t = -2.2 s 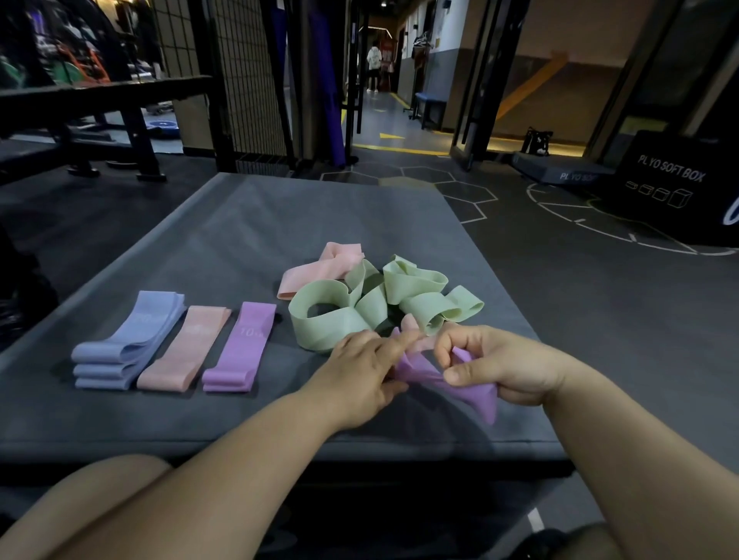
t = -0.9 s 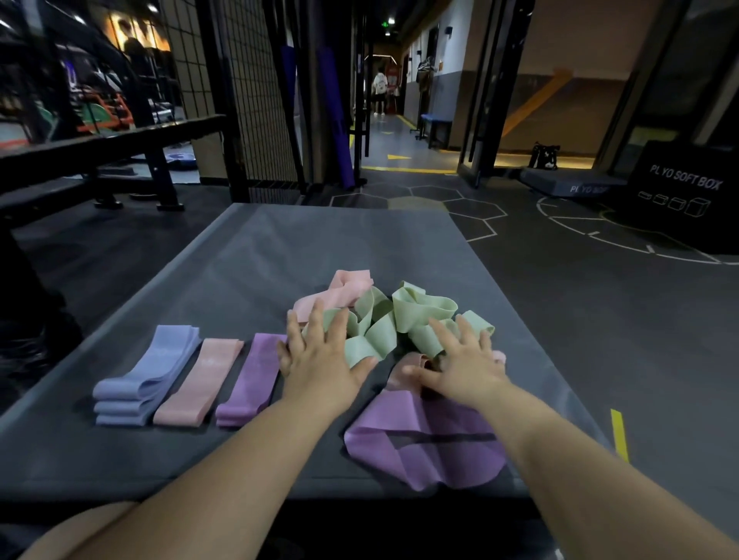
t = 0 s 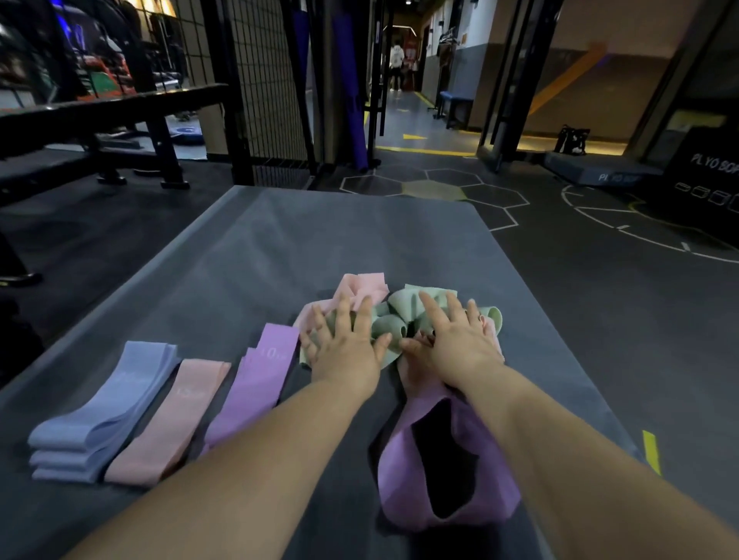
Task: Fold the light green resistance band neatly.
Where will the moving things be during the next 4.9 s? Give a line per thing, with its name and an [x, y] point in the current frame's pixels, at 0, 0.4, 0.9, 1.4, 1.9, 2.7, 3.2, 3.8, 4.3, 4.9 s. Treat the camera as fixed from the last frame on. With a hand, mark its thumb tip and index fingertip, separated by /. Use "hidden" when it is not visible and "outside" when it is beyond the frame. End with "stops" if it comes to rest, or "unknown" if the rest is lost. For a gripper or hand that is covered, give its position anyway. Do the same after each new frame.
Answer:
purple resistance band: [256, 381] [256, 381] [256, 381] [256, 381] [256, 381] [264, 392] [263, 397] [268, 396] [269, 388] [250, 384]
light green resistance band: [381, 331] [381, 320] [381, 316] [333, 351] stops
pink resistance band: [425, 367] [424, 358] [497, 333] [468, 341] stops
pink resistance band: [350, 294] [351, 291] [357, 289] [333, 301] stops
left hand: [384, 328]/[364, 291] [382, 315]/[362, 287] [385, 313]/[355, 277] [307, 349]/[305, 326] [201, 408]/[203, 410] [214, 421]/[192, 455] [211, 432]/[192, 454] [226, 429]/[219, 423] [232, 420]/[226, 400] [236, 417]/[234, 395]
right hand: [400, 336]/[423, 289] [398, 323]/[425, 280] [395, 316]/[426, 279] [379, 329]/[391, 312] [278, 410]/[294, 441] [248, 420]/[260, 432] [238, 454]/[251, 458] [284, 348]/[284, 328] [274, 341]/[269, 349] [240, 328]/[240, 331]

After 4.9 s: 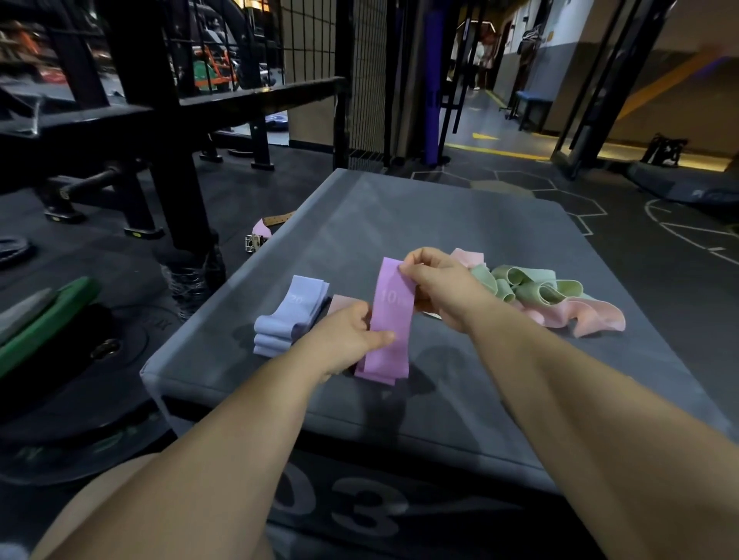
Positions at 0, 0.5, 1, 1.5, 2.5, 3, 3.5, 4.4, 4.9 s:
purple resistance band: [584, 383] [584, 383] [584, 383] [584, 383] [584, 383] [584, 383] [593, 402] [613, 400] [631, 382]
purple resistance band: [390, 318] [385, 323] [386, 339] [386, 339] [385, 339] [411, 333] stops
left hand: [396, 332]/[388, 320] [367, 341]/[367, 336] [371, 348]/[369, 320] [368, 350]/[371, 334] [369, 359]/[368, 341] [460, 373]/[462, 358] [518, 358]/[513, 314] [485, 316]/[493, 326] [470, 309]/[480, 317]
right hand: [400, 269]/[406, 269] [401, 275]/[402, 279] [401, 303]/[396, 307] [403, 308]/[397, 301] [408, 306]/[414, 305] [598, 359]/[592, 362] [623, 402]/[635, 381] [655, 400]/[645, 364] [696, 382]/[671, 356]

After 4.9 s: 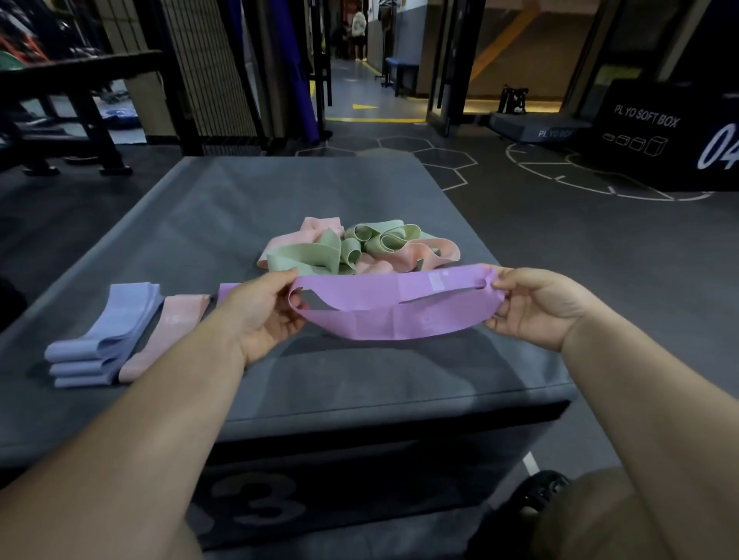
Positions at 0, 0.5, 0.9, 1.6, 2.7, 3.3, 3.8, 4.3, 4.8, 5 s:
purple resistance band: [398, 304] [400, 323] [383, 339] [383, 327] [396, 333] [391, 330] [376, 331] [385, 330] [373, 332] [365, 332]
left hand: [299, 274]/[306, 280] [306, 282]/[309, 296] [333, 299]/[332, 317] [347, 314]/[345, 324] [321, 327]/[321, 320] [296, 334]/[312, 332] [350, 345]/[348, 308] [349, 346]/[346, 308] [311, 335]/[304, 317] [311, 337]/[301, 323]
right hand: [489, 289]/[466, 272] [462, 310]/[460, 312] [419, 321]/[415, 308] [424, 288]/[423, 294] [491, 299]/[508, 317] [489, 306]/[504, 314] [379, 349]/[378, 314] [426, 330]/[431, 296] [410, 324]/[409, 299] [383, 340]/[371, 322]

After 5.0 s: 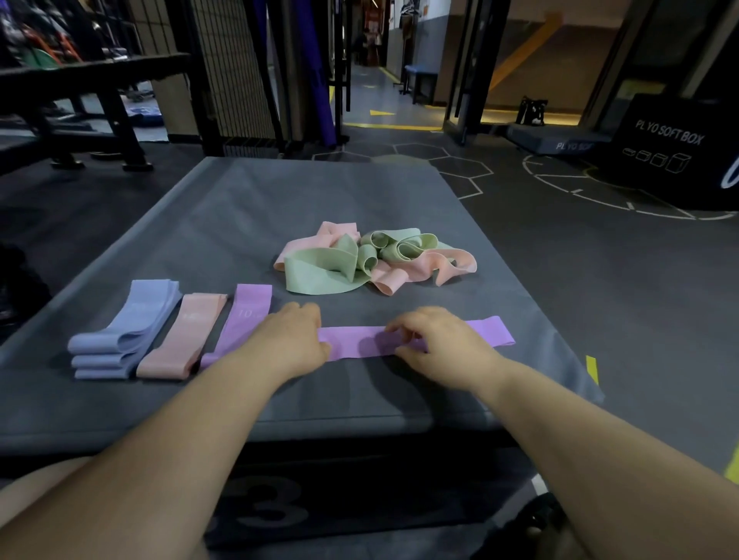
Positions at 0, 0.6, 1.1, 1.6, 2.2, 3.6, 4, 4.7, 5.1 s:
purple resistance band: [383, 341] [430, 336] [370, 324] [359, 323] [407, 336] stops
left hand: [325, 341]/[316, 327] [332, 294]/[334, 298] [348, 351]/[335, 292] [354, 349]/[341, 299] [385, 358]/[367, 312] [386, 360]/[390, 321] [385, 368]/[384, 324] [361, 329]/[356, 327] [356, 339]/[353, 335]
right hand: [397, 348]/[386, 330] [343, 325]/[349, 330] [365, 312]/[361, 316] [366, 297]/[367, 298] [455, 324]/[459, 330] [435, 344]/[439, 306] [434, 346]/[441, 310] [458, 325]/[488, 346] [460, 332]/[467, 341]

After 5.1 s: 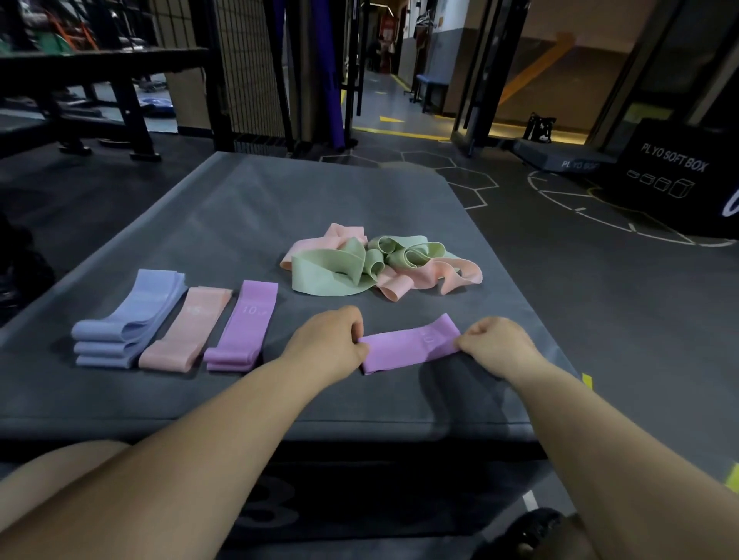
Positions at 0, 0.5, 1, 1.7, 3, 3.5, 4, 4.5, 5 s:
purple resistance band: [410, 345] [381, 325] [283, 305] [245, 319] [246, 323] [246, 323] [245, 316] stops
light green resistance band: [333, 269] [333, 269] [333, 269] [333, 269] [333, 269] [333, 269] [333, 269] [333, 269] [339, 284]
left hand: [360, 342]/[357, 338] [339, 344]/[342, 334] [238, 333]/[236, 346] [204, 333]/[200, 332] [222, 330]/[235, 314] [224, 338]/[236, 323] [252, 315]/[255, 315] [312, 313]/[312, 306] [320, 296]/[306, 256]
right hand: [464, 342]/[470, 352] [422, 306]/[421, 304] [319, 273]/[314, 271] [275, 281]/[271, 275] [249, 304]/[257, 278] [253, 304]/[256, 277] [312, 290]/[316, 272] [351, 271]/[359, 243] [369, 283]/[359, 268]

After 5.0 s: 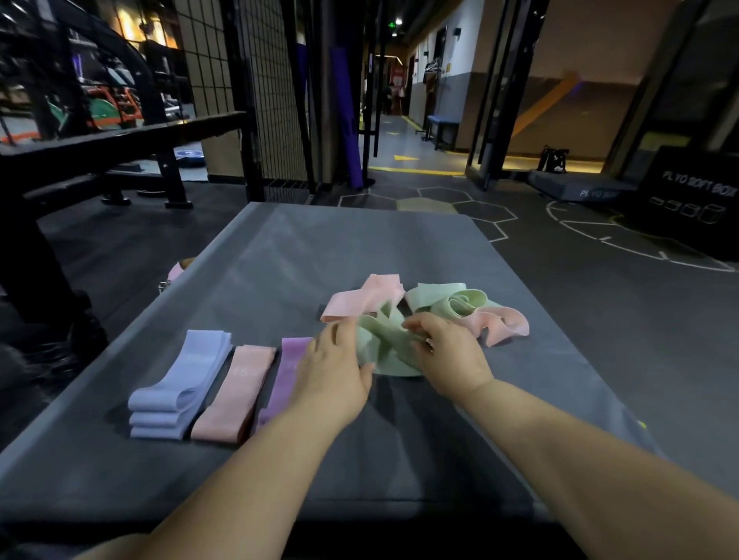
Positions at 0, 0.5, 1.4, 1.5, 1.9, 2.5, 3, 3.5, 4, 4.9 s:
light green resistance band: [387, 343] [473, 414] [483, 441] [478, 438] [470, 431] [480, 400] [488, 396] [493, 399] [490, 391] [484, 391]
left hand: [369, 357]/[353, 314] [432, 391]/[425, 373] [461, 415]/[475, 354] [459, 412]/[463, 350] [453, 404]/[451, 395] [400, 333]/[400, 346] [398, 341]/[398, 351] [405, 353]/[401, 358] [397, 372]/[404, 361] [405, 377]/[384, 334]
right hand: [416, 340]/[404, 324] [498, 383]/[496, 363] [471, 415]/[474, 388] [470, 420]/[473, 387] [482, 441]/[473, 400] [538, 366]/[532, 372] [535, 372]/[535, 371] [544, 380]/[522, 369] [549, 354]/[561, 388] [558, 401]/[552, 366]

